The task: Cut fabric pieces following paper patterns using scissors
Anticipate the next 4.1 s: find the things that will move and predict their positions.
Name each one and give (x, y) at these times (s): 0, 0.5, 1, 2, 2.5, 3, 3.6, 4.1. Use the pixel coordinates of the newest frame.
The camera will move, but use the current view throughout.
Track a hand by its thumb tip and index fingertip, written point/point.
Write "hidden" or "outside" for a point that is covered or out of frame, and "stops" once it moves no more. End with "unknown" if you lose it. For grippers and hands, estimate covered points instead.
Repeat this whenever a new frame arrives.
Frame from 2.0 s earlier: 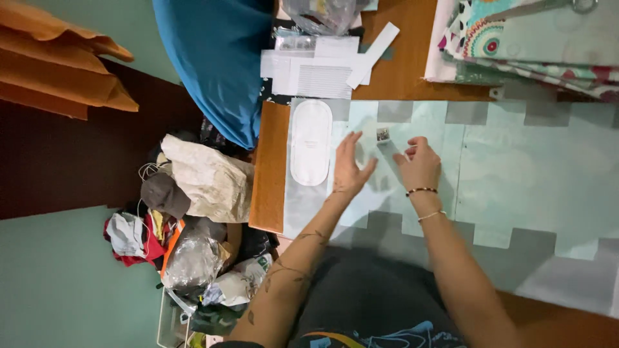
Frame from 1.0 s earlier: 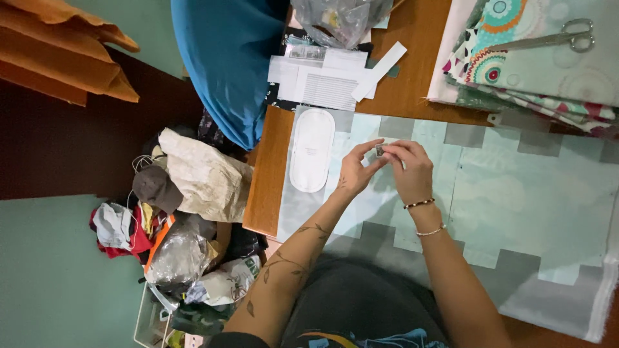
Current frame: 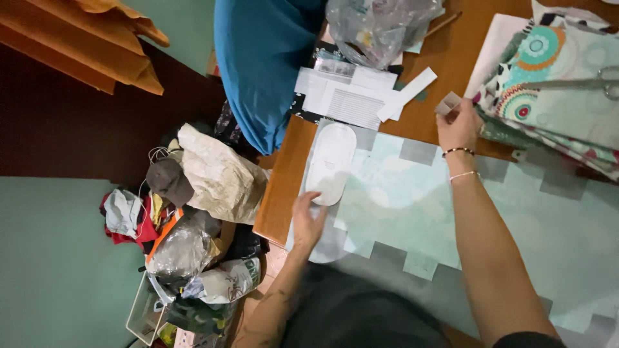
white paper strip: (406, 94) (406, 94) (407, 93) (361, 90) (370, 91) stops
grey fabric with pinned paper patterns: (464, 227) (460, 229) (457, 230) (449, 229) (457, 234) (438, 235) (432, 236) (422, 230)
left hand: (324, 207)/(320, 192) (298, 225)/(292, 217) (299, 224)/(294, 222) (299, 218)/(293, 231) (298, 216)/(291, 227) (285, 199)/(281, 201) (283, 189)/(285, 192) (407, 247)/(396, 219)
right hand: (438, 113)/(452, 107) (441, 117)/(454, 118) (387, 104)/(420, 87) (368, 111)/(368, 94) (532, 306)/(540, 299) (483, 318)/(509, 315) (483, 299)/(490, 305) (453, 274)/(480, 287)

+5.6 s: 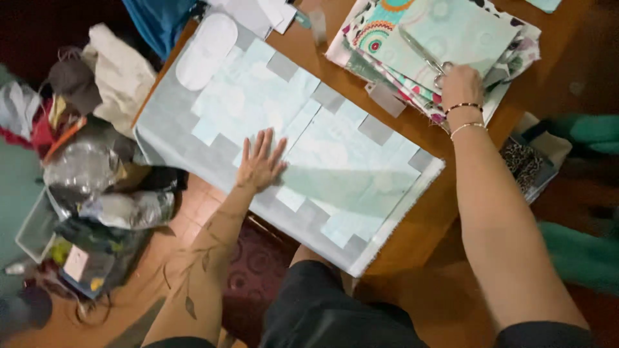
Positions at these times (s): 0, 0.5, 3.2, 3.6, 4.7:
metal scissors: (428, 59) (408, 103) (364, 175) (364, 175) (366, 181)
left hand: (286, 163)/(285, 138) (290, 163)/(288, 136) (403, 243)/(389, 221) (401, 244)/(390, 223) (398, 246)/(391, 234)
right hand: (440, 76)/(452, 88) (395, 135)/(401, 137) unknown

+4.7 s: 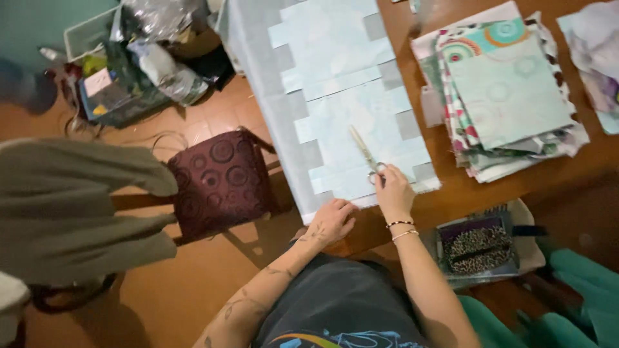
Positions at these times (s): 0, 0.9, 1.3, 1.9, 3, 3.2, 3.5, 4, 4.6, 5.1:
printed notched paper pattern: hidden outside outside outside outside (308, 67) (284, 190) (288, 197) (260, 139) (257, 129)
left hand: (354, 222)/(356, 210) (363, 229)/(359, 226) (341, 211)/(342, 207) (310, 126)/(315, 127) (309, 121)/(316, 122) (251, 126)/(278, 134) (266, 167)/(294, 189) (290, 191)/(299, 192) (257, 126)/(247, 104) (291, 140)/(291, 116)
right hand: (376, 177)/(380, 174) (389, 197)/(389, 194) (377, 132)/(379, 131) outside outside (385, 83)/(378, 89) (340, 150)/(331, 147) (340, 154)/(335, 151) (309, 154)/(315, 153) (312, 154)/(318, 153)

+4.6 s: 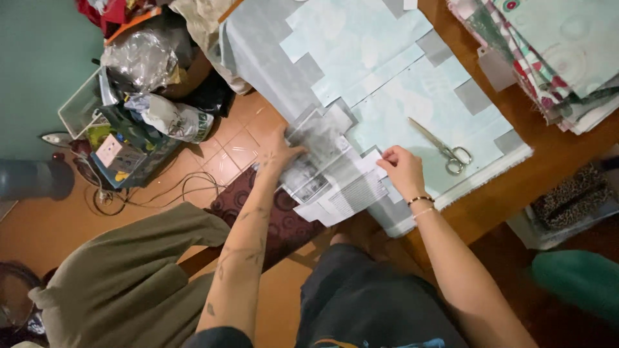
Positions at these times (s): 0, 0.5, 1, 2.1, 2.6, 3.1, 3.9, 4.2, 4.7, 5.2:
printed notched paper pattern: (331, 168) (322, 158) (318, 156) (321, 154) (329, 151) (334, 151) (339, 152) (340, 152) (339, 154) (336, 155)
left hand: (308, 150)/(289, 130) (351, 154)/(344, 129) (352, 152)/(341, 123) (347, 148)/(341, 124) (348, 150)/(342, 124) (352, 153)/(342, 124) (357, 160)/(343, 124) stops
right hand: (377, 162)/(383, 159) (377, 160)/(384, 157) (377, 159)/(382, 156) (377, 160)/(381, 157) (377, 159)/(382, 157) (377, 159)/(383, 158) (393, 170)/(398, 166) (390, 173)/(394, 169) (390, 177)/(395, 171) (374, 175)/(386, 164)

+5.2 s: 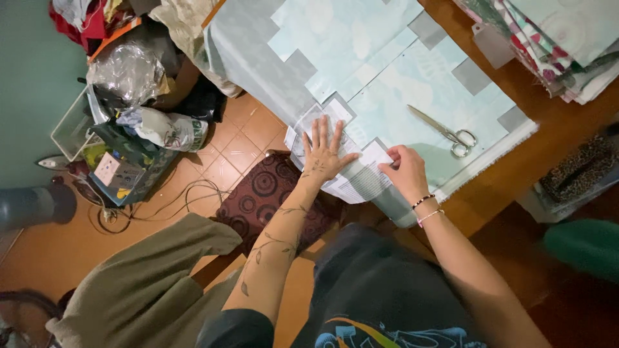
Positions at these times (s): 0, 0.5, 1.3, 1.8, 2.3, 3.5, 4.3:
metal scissors: (444, 131) (444, 131) (444, 131) (444, 131) (441, 128) (457, 113) (447, 111)
printed notched paper pattern: (339, 155) (341, 159) (419, 107) outside outside stops
left hand: (359, 157)/(341, 122) (321, 145)/(305, 131) (398, 118)/(396, 107) (445, 173)/(441, 166) (427, 211)/(425, 203) (440, 148)/(424, 122) (440, 148)/(425, 121)
right hand: (379, 169)/(389, 156) (374, 164)/(377, 157) (433, 153)/(437, 137) outside (462, 143)/(464, 137) (473, 130)/(478, 121) (466, 126)/(470, 117)

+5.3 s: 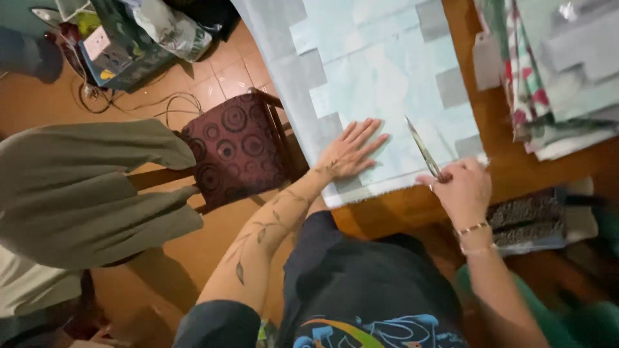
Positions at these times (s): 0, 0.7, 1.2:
metal scissors: (428, 158) (375, 227) (364, 209)
left hand: (379, 164)/(389, 136) (368, 175)/(394, 155) (358, 170)/(387, 156)
right hand: (422, 183)/(439, 185) (375, 264)/(389, 267) (366, 251)/(382, 254)

